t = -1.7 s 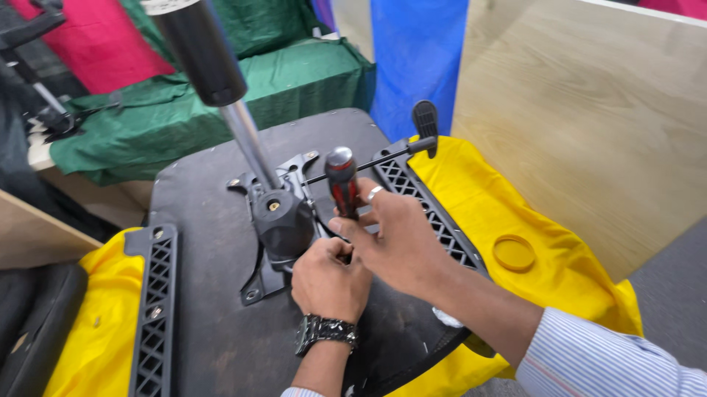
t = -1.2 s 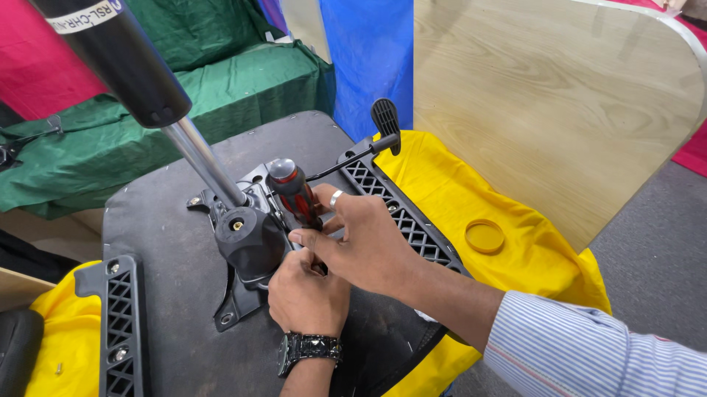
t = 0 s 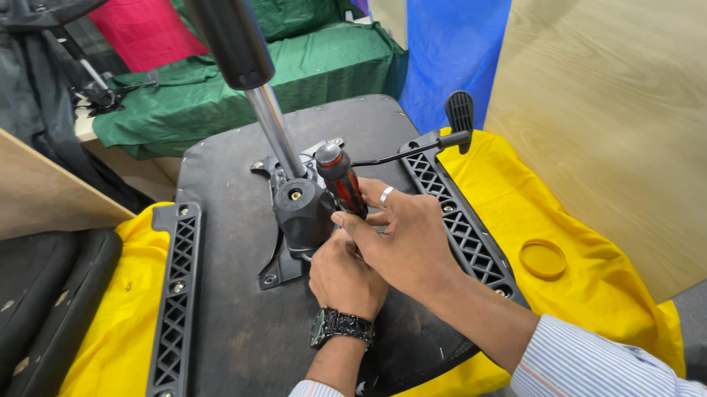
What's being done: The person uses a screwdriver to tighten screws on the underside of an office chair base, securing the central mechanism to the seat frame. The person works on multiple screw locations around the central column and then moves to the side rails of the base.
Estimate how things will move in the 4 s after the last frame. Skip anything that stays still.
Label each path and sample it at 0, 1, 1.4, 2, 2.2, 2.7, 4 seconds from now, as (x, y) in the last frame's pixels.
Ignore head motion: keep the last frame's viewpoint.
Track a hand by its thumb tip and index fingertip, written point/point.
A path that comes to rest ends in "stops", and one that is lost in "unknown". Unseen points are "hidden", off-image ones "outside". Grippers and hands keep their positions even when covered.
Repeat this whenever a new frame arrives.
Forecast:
red and black screwdriver: (348, 194) (362, 187) (358, 191) (370, 178) (367, 178) (357, 184) (381, 187)
right hand: (341, 221)/(347, 183) (347, 212)/(357, 197) (344, 214)/(353, 185) (358, 206)/(371, 159) (352, 203)/(359, 178) (340, 205)/(354, 180) (363, 209)/(374, 183)

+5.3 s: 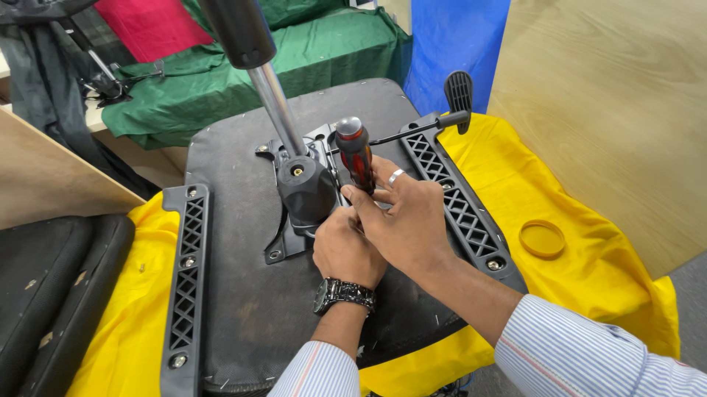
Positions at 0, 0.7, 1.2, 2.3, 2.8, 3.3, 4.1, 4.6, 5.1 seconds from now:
red and black screwdriver: (360, 171) (361, 171) (391, 149) (170, 333) (102, 395) (13, 288) (68, 182) (100, 147) (133, 136)
left hand: (381, 212)/(369, 225) (382, 211)/(372, 220) (374, 224)/(363, 210) (117, 319)/(157, 310) (68, 369)/(109, 367) (10, 274)/outside (80, 175)/(56, 167) (116, 149)/(96, 137) (145, 148)/(145, 144)
right hand: (349, 190)/(359, 156) (349, 194)/(361, 185) (364, 165)/(370, 161) (249, 374)/(253, 374) outside (208, 254)/(219, 239) (160, 227)/(185, 176) (161, 225)/(180, 187) (171, 197)/(192, 179)

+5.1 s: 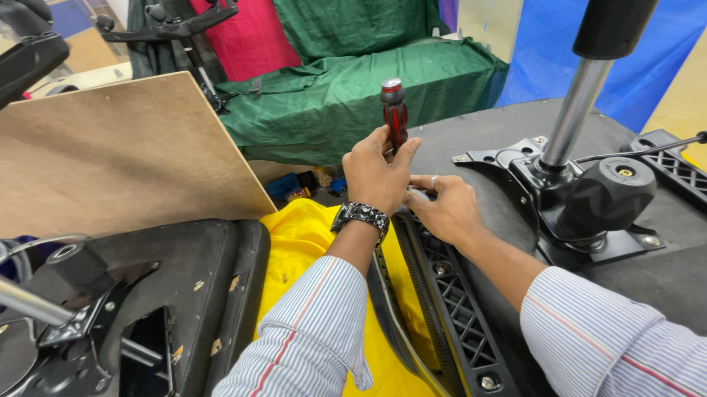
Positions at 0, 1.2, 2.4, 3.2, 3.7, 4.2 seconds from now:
red and black screwdriver: (398, 130) (413, 118) (410, 125) (415, 123) (409, 126) (422, 117)
left hand: (416, 143)/(400, 139) (427, 145)/(406, 140) (442, 215)/(432, 223) (442, 216)/(430, 226) (443, 219)/(430, 230) (442, 215)/(426, 231)
right hand: (403, 199)/(410, 181) (399, 127)/(424, 67) (398, 114)/(412, 70) (398, 114)/(419, 67) (397, 118)/(406, 70) (410, 101)/(436, 59)

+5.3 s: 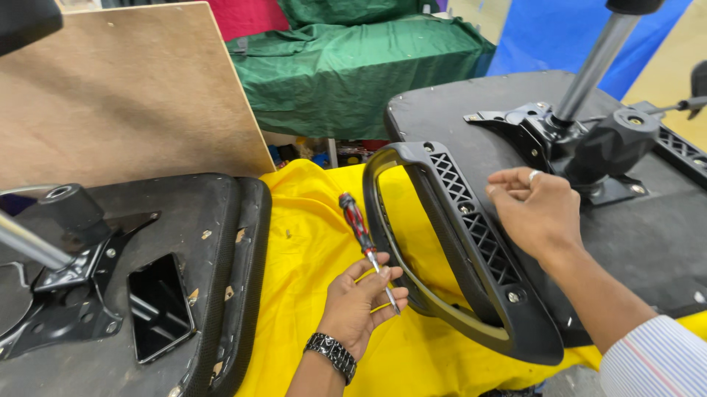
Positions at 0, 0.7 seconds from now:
red and black screwdriver: (363, 239) (380, 278)
left hand: (386, 269)/(386, 260) (396, 298)/(383, 298)
right hand: (491, 189)/(494, 180) (483, 247)/(494, 227)

